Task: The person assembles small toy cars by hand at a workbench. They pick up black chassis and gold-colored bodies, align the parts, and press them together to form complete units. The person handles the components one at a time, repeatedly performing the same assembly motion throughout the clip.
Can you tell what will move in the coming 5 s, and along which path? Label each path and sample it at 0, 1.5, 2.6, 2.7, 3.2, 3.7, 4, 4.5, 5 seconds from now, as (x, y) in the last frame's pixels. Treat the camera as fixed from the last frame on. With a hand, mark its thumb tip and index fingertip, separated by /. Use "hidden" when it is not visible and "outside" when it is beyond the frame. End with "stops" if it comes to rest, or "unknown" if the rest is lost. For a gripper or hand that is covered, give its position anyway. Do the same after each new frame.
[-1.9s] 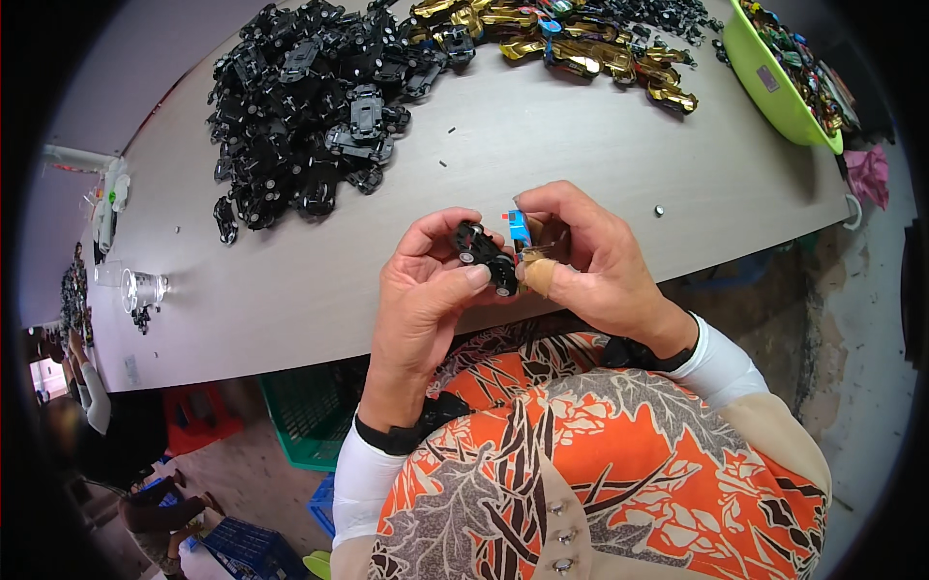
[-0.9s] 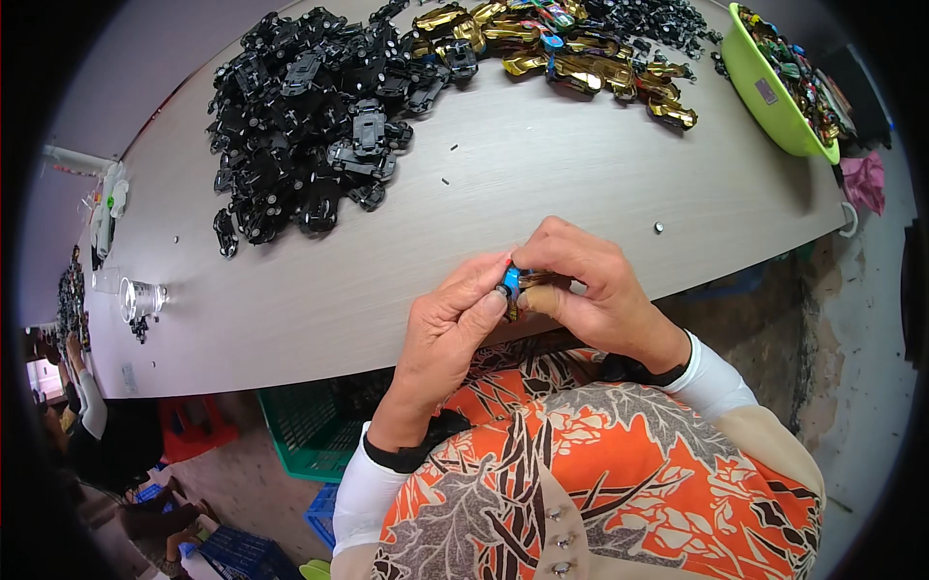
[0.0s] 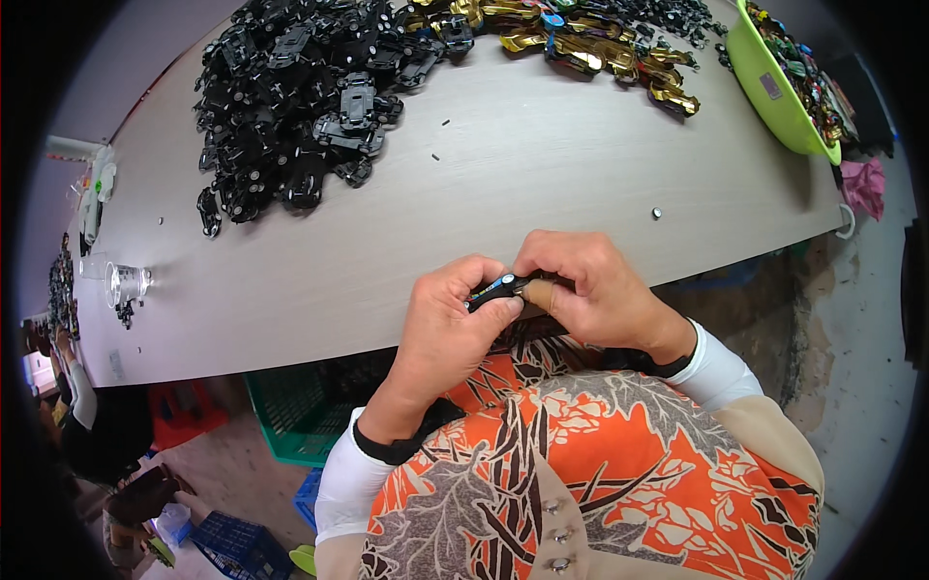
small metal tool: (534, 278) (529, 294) hidden hidden (584, 141) (584, 143) (605, 131) (587, 153) (590, 174)
yellow patterned gold car body: hidden hidden (559, 69) (560, 91) (543, 142) (547, 151) (519, 158) (548, 157) (564, 169)
blue and gold car body: hidden hidden hidden hidden hidden (606, 101) (610, 108) (617, 120) (617, 120)
left hand: (516, 304)/(516, 292) (506, 319)/(506, 301) (467, 207)/(466, 187) (513, 134)/(503, 131) (545, 131)/(540, 114) (542, 132)/(529, 113) (507, 125)/(496, 114) (531, 156)/(529, 166) (392, 106)/(376, 97)
right hand: (532, 289)/(523, 282) (526, 300)/(520, 291) (575, 83)/(575, 55) (574, 107)/(576, 76) (573, 149)/(570, 112) (577, 157)/(571, 133) (597, 144)/(593, 122) (561, 181)/(576, 149) (565, 185)/(573, 154)

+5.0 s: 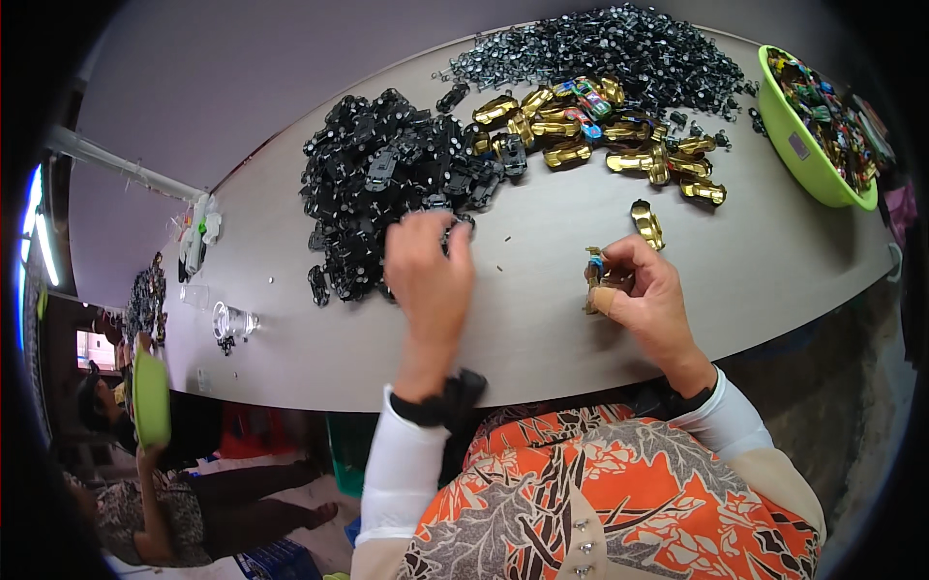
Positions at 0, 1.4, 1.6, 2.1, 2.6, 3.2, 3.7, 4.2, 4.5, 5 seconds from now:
small metal tool: (615, 281) (599, 304) (593, 313) (592, 323) (583, 335) (573, 333) (583, 312) (577, 326) (573, 349) (577, 366)
yellow patterned gold car body: (594, 278) (579, 304) (573, 310) (574, 317) (559, 325) (551, 329) (547, 346) (546, 341) (545, 347) (537, 367)
black toy car chassis: hidden (535, 311) (536, 316) (541, 326) (548, 330) (544, 334) (534, 335) (535, 336) (545, 359) (547, 373)
left hand: (461, 228)/(448, 221) (525, 318)/(533, 277) (530, 322)/(534, 280) (537, 334)/(538, 290) (553, 346)/(550, 298) (557, 348)/(556, 301) (549, 348)/(562, 321) (551, 349)/(560, 315) (566, 384)/(564, 341) (564, 389)/(560, 364)
right hand: (594, 292)/(602, 265) (582, 321)/(588, 279) (577, 329)/(582, 289) (579, 332)/(580, 300) (572, 344)/(569, 304) (563, 340)/(556, 318) (589, 316)/(577, 304) (583, 331)/(579, 327) (580, 352)/(579, 350) (585, 370)/(588, 370)

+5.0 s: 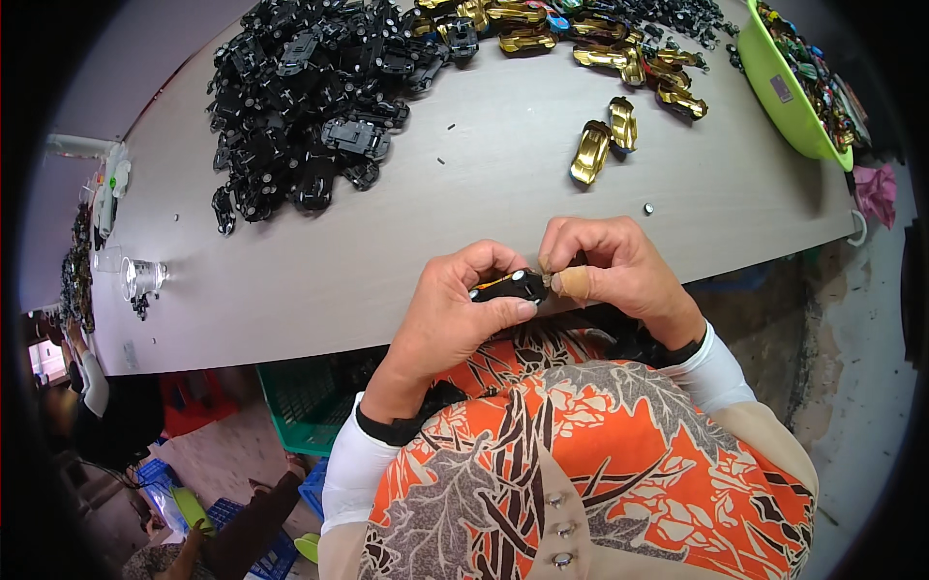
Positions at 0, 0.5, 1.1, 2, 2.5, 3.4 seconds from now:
small metal tool: (549, 278) (556, 298) (552, 274) (536, 281) (533, 298) (574, 171)
yellow patterned gold car body: (496, 281) (508, 287) (505, 261) hidden hidden hidden
black toy car chassis: (509, 289) (519, 296) (506, 275) (490, 289) (496, 301) hidden
left hand: (532, 309)/(524, 278) (544, 319)/(536, 290) (516, 284)/(523, 259) (513, 302)/(504, 273) (520, 315)/(515, 296) (322, 354)/(311, 334)
right hand: (560, 284)/(563, 283) (563, 298)/(566, 291) (560, 278)/(560, 274) (550, 287)/(553, 280) (540, 304)/(542, 301) (576, 170)/(575, 164)

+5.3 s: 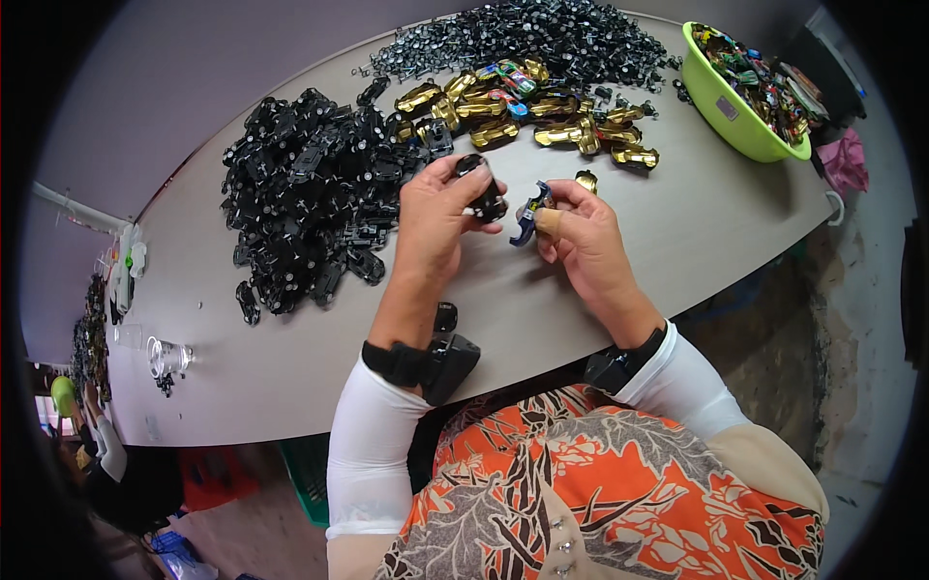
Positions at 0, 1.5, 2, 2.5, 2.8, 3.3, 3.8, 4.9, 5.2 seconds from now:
small metal tool: hidden hidden (527, 294) (534, 288) (555, 274) (540, 291) (531, 308) (542, 349) (535, 343)
blue and gold car body: (531, 213) (508, 305) (505, 299) (509, 298) (536, 287) (516, 294) (509, 305) (505, 344) (500, 345)
black toy car chassis: (480, 188) (478, 301) (492, 316) (501, 310) (489, 305) (502, 311) (502, 314) (509, 353) (505, 349)
left hand: (487, 170)/(486, 162) (478, 310)/(466, 280) (494, 301)/(495, 276) (493, 301)/(497, 276) (480, 302)/(478, 268) (500, 317)/(490, 275) (509, 325)/(499, 280) (530, 362)/(523, 343) (526, 355)/(518, 337)
right hand: (538, 214)/(537, 191) (530, 308)/(518, 295) (522, 317)/(519, 287) (522, 313)/(523, 287) (541, 296)/(543, 263) (528, 317)/(532, 283) (522, 326)/(509, 297) (544, 346)/(541, 340) (536, 342)/(535, 336)

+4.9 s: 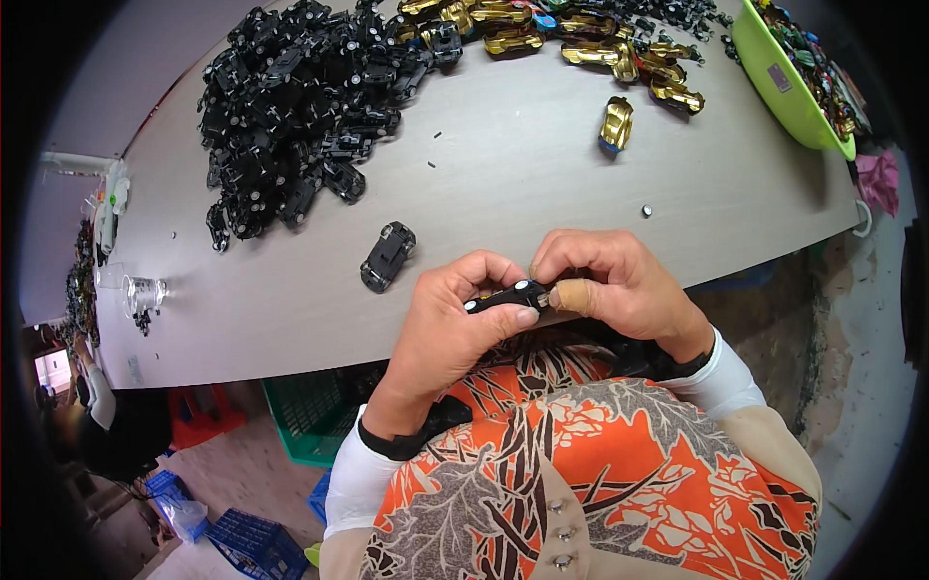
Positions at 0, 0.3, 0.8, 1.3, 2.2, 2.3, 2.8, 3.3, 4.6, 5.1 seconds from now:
small metal tool: (547, 299) (538, 290) (564, 267) (545, 330) (610, 162) (611, 142) (579, 169) (546, 203) (521, 292) (524, 302)
blue and gold car body: (502, 289) (495, 289) (494, 326) (518, 311) (348, 407) (335, 418) hidden hidden hidden hidden
blue and gold car body: (615, 126) (615, 126) (615, 126) (615, 126) (615, 126) (611, 123) (528, 193) (526, 194) (484, 277) (491, 288)
black toy car chassis: (507, 299) (502, 293) (493, 287) (501, 332) (339, 417) (327, 427) hidden hidden hidden hidden
black toy car chassis: (388, 257) (388, 257) (388, 257) (388, 257) (388, 257) (388, 257) (389, 249) (426, 294) (468, 282) (481, 290)
left hand: (530, 313)/(524, 289) (526, 304)/(520, 280) (494, 275)/(502, 256) (511, 338)/(521, 324) (348, 420)/(346, 404) (335, 417)/(329, 404) (395, 264)/(385, 222) (407, 265)/(427, 248) (487, 306)/(482, 260) (506, 317)/(491, 245)
right hand: (550, 296)/(547, 288) (540, 289)/(540, 282) (569, 265)/(565, 258) (548, 328)/(538, 318) (612, 175)/(605, 159) (622, 148)/(620, 141) (571, 188)/(580, 185) (551, 215)/(545, 194) (512, 303)/(497, 264) (518, 312)/(491, 277)

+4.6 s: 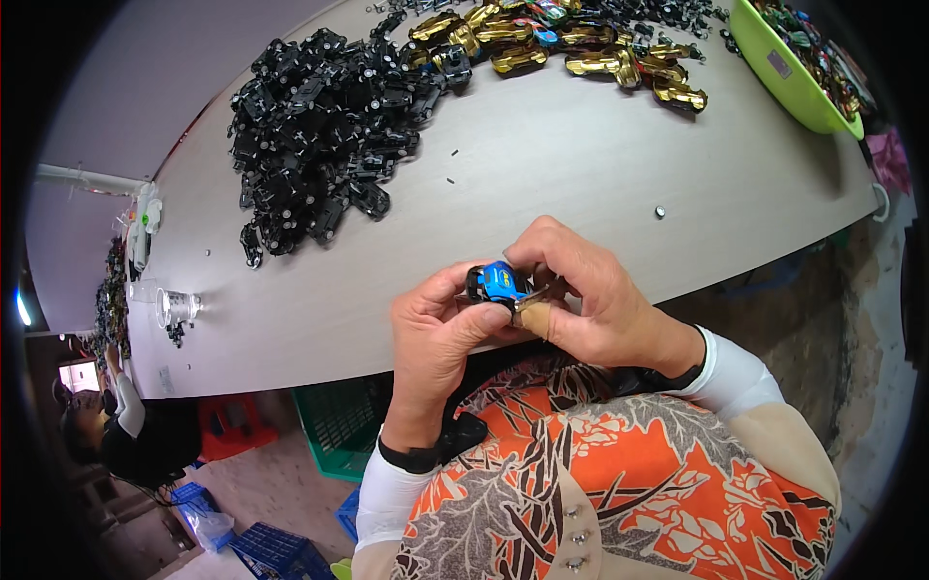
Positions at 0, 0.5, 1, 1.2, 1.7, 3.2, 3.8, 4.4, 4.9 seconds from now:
small metal tool: (537, 296) (541, 305) (540, 304) (545, 304) (553, 314) (543, 330) (635, 101) (547, 169) (595, 152)
blue and gold car body: (502, 283) (508, 292) (516, 294) (518, 296) (530, 299) hidden (376, 424) hidden hidden
black toy car chassis: (486, 287) (497, 293) (509, 302) (512, 306) (516, 319) (514, 337) (366, 432) hidden hidden
multicolored gold car body: (679, 97) (679, 97) (679, 97) (679, 97) (679, 97) (679, 97) (601, 136) (521, 182) (501, 234)
gold car body: hidden hidden hidden hidden hidden hidden hidden (568, 199) (642, 111)
left hand: (507, 311)/(501, 268) (524, 320)/(509, 253) (526, 315)/(517, 253) (517, 315)/(522, 257) (540, 336)/(538, 324) (531, 345)/(532, 331) (371, 429)/(368, 413) (547, 213)/(514, 164) (496, 236)/(492, 187)
right hand: (530, 307)/(513, 269) (536, 316)/(507, 281) (536, 316)/(517, 284) (537, 316)/(529, 287) (558, 317)/(556, 310) (544, 332)/(536, 323) (638, 107)/(619, 88) (545, 181)/(545, 158) (593, 165)/(586, 149)

